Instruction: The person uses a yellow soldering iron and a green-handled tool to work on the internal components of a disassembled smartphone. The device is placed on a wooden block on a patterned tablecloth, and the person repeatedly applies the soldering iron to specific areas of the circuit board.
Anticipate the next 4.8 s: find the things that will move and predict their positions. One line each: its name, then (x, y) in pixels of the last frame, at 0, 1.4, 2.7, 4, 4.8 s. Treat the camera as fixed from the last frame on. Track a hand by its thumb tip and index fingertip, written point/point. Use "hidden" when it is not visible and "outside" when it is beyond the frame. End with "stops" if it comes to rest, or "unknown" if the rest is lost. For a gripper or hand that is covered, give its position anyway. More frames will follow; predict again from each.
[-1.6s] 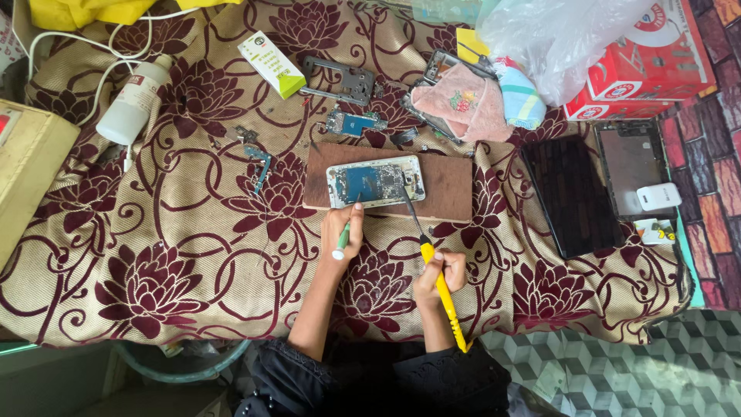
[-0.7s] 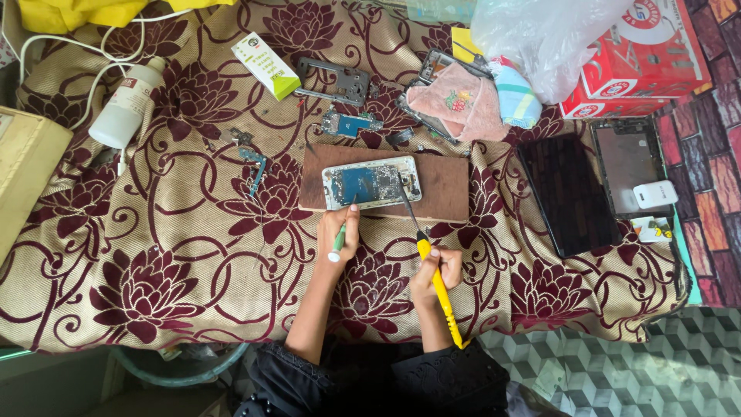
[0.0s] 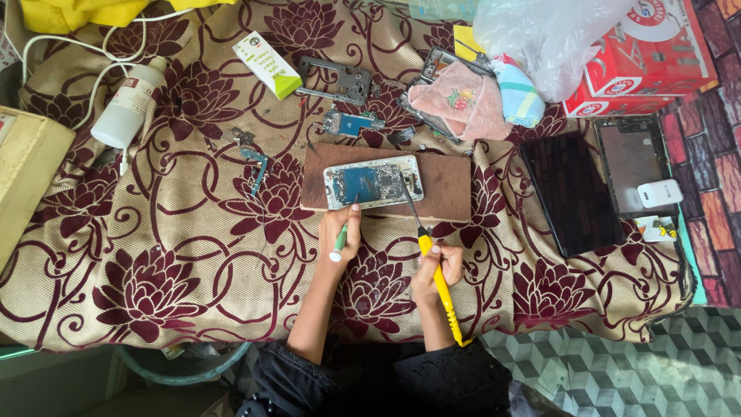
yellow soldering iron: (437, 270) (435, 271) (432, 267) (442, 256) (440, 255)
right hand: (436, 247)/(435, 252) (435, 249)/(434, 254) (430, 243)/(430, 250) (439, 232)/(438, 239) (437, 232)/(435, 239)

